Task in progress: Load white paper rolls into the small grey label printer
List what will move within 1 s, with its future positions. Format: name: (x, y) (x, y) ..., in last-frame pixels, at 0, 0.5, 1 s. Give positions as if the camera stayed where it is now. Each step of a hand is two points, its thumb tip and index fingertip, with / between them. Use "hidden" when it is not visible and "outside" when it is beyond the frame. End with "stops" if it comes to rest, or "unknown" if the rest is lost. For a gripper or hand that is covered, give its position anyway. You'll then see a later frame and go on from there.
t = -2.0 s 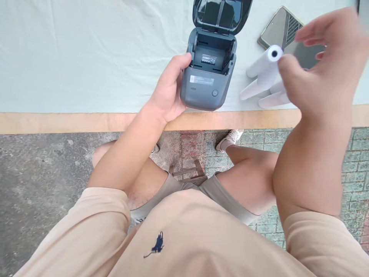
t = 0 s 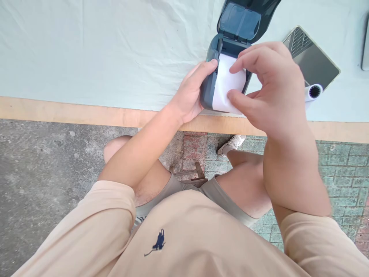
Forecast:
small grey label printer: (228, 69) (237, 72) (231, 72)
thick white paper roll: (229, 81) (233, 86) (226, 98)
left hand: (217, 59)/(228, 67) (227, 88)/(235, 67) (223, 70)/(228, 65)

